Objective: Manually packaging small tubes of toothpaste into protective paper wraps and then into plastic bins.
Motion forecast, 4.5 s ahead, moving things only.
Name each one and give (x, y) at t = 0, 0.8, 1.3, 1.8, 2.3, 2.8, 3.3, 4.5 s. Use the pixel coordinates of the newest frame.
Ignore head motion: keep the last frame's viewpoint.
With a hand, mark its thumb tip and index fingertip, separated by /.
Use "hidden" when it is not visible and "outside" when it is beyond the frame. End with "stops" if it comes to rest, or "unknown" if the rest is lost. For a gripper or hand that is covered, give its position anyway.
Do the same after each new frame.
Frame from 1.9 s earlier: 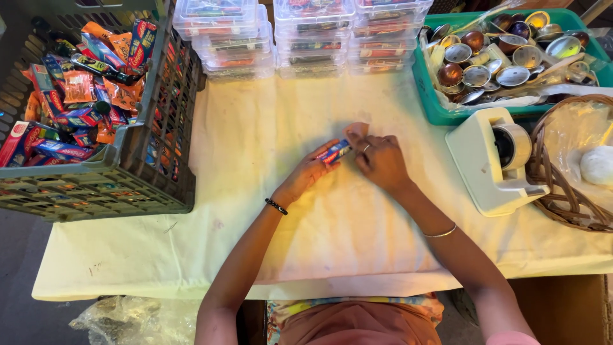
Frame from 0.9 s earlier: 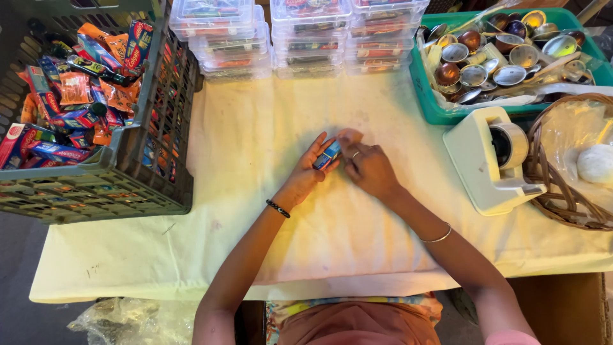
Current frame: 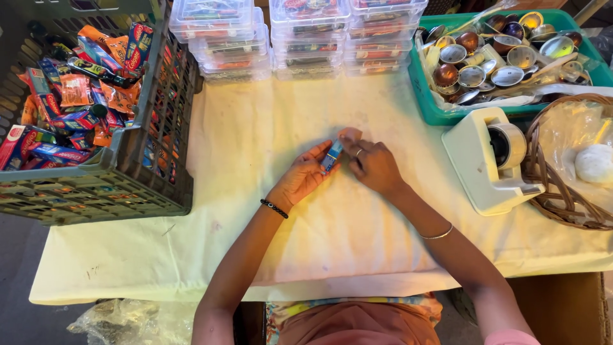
small red and blue Colgate toothpaste box: (332, 155) (331, 148) (334, 152) (331, 145) (333, 154) (331, 157) (332, 158) (321, 150)
small pink paper wrap: (350, 137) (325, 161) (365, 122) (328, 156) (357, 127) (357, 128) (358, 128) (325, 164)
left hand: (322, 167)/(335, 142) (318, 152)/(334, 141) (322, 157)/(334, 145) (317, 155)/(328, 142) (323, 154)/(334, 143) (322, 154)/(336, 145) (323, 157)/(338, 147) (311, 143)/(326, 141)
right hand: (355, 162)/(344, 140) (343, 182)/(320, 171) (364, 152)/(358, 124) (340, 181)/(324, 158) (357, 156)/(349, 134) (358, 155)/(350, 127) (360, 153)/(352, 127) (340, 186)/(320, 170)

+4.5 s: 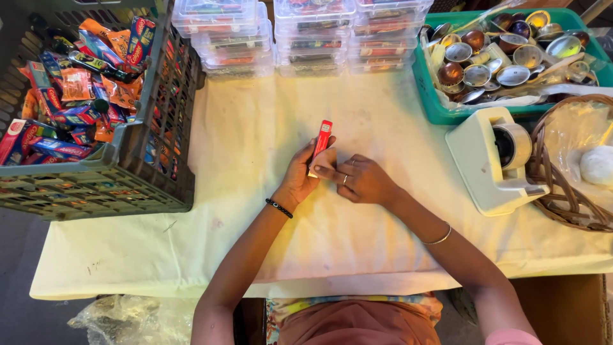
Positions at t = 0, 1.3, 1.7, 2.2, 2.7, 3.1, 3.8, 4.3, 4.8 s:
small red and blue Colgate toothpaste box: (321, 147) (320, 152) (323, 157) (322, 158) (321, 158) (321, 152) (317, 156) (320, 163) (323, 158)
small pink paper wrap: (325, 161) (320, 164) (340, 138) (344, 133) (335, 142) (316, 170) (322, 164) (336, 143) (330, 148)
right hand: (340, 183)/(320, 167) (336, 184)/(321, 174) (346, 165)/(335, 137) (347, 166)/(335, 137) (344, 175)/(327, 155) (334, 189)/(313, 173) (336, 187)/(315, 168) (344, 171)/(326, 149) (340, 177)/(331, 167)

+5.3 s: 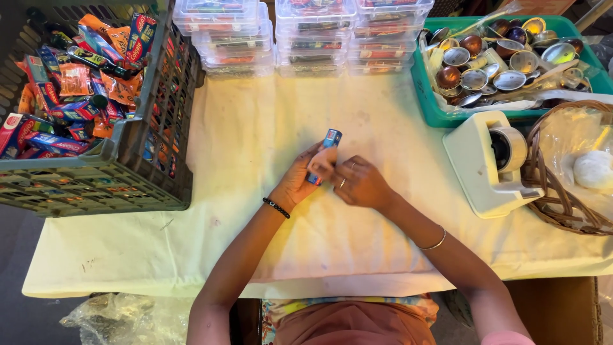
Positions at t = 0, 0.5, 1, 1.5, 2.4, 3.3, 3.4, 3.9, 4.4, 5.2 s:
small pink paper wrap: (323, 162) (318, 168) (327, 156) (343, 140) (318, 170) (353, 137) (342, 145) (350, 136) (347, 136) (338, 147)
right hand: (338, 185)/(315, 171) (335, 187)/(316, 175) (343, 178)/(324, 158) (351, 166)/(342, 142) (335, 187)/(321, 182) (356, 163)/(347, 135) (349, 170)/(339, 144) (352, 164)/(346, 138) (348, 167)/(339, 145) (345, 173)/(332, 155)

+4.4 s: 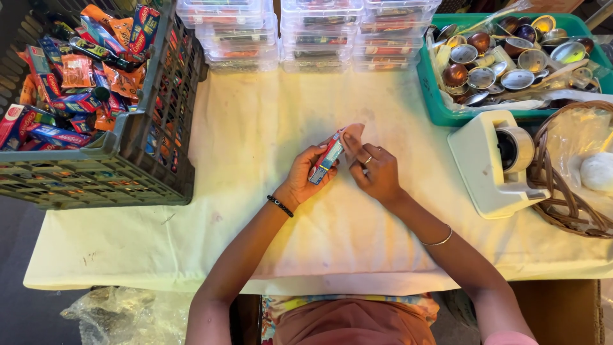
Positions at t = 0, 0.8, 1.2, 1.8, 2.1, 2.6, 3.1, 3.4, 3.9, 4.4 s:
small red and blue Colgate toothpaste box: (327, 158) (325, 157) (326, 158) (328, 159) (329, 160) (325, 164) (325, 159) (326, 162) (322, 160) (329, 141)
small pink paper wrap: (351, 134) (343, 145) (347, 141) (347, 139) (347, 138) (340, 141) (340, 135) (334, 148) (326, 153) (312, 166)
right hand: (353, 165)/(344, 143) (349, 172)/(336, 153) (348, 170)/(335, 146) (337, 159)/(348, 125) (349, 153)/(350, 128) (343, 163)/(335, 144) (350, 154)/(344, 128) (341, 162)/(334, 140) (333, 160)/(325, 141) (325, 176)/(311, 162)

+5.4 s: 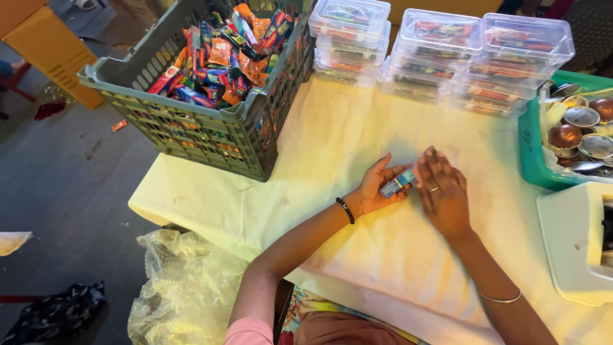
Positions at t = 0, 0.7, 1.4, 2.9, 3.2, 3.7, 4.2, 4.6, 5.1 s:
small red and blue Colgate toothpaste box: (400, 182) (404, 187) (416, 180) (409, 193) (411, 196) (426, 188) stops
small pink paper wrap: (418, 172) (411, 176) (425, 173) (425, 186) (426, 194) (444, 193) stops
left hand: (390, 152)/(415, 165) (403, 170)/(419, 162) (404, 165)/(424, 161) (416, 177)/(425, 181) (416, 173)/(423, 190) (421, 199)/(425, 179) (415, 189)/(407, 177) (416, 189)/(418, 170) (413, 185)/(401, 175)
right hand: (420, 186)/(419, 163) (416, 192)/(409, 170) (427, 190)/(421, 174) (417, 198)/(422, 174) (419, 206)/(427, 183) (445, 177)/(439, 189) (431, 198)/(439, 181) (436, 192)/(440, 186) (427, 199)/(440, 183)

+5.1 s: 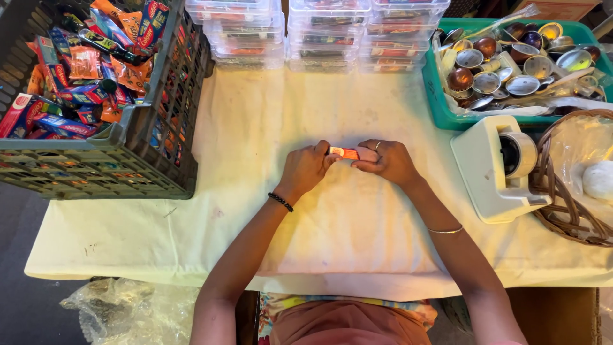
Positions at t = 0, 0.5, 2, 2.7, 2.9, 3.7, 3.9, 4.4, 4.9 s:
small red and blue Colgate toothpaste box: (348, 153) (349, 155) (345, 155) (332, 158) (337, 156) (334, 162) (343, 157) stops
small pink paper wrap: (367, 154) (367, 155) (366, 152) (351, 157) (362, 149) (357, 169) (372, 158) (372, 152) (364, 158)
left hand: (338, 156)/(325, 150) (336, 159)/(334, 146) (341, 163)/(331, 149) stops
right hand: (354, 167)/(361, 148) (354, 168)/(361, 151) (356, 162)/(359, 144) (345, 167)/(335, 154) (353, 151)/(349, 135) (355, 169)/(345, 159) (367, 158)/(358, 149) (366, 156)/(357, 145) (358, 161)/(352, 152)

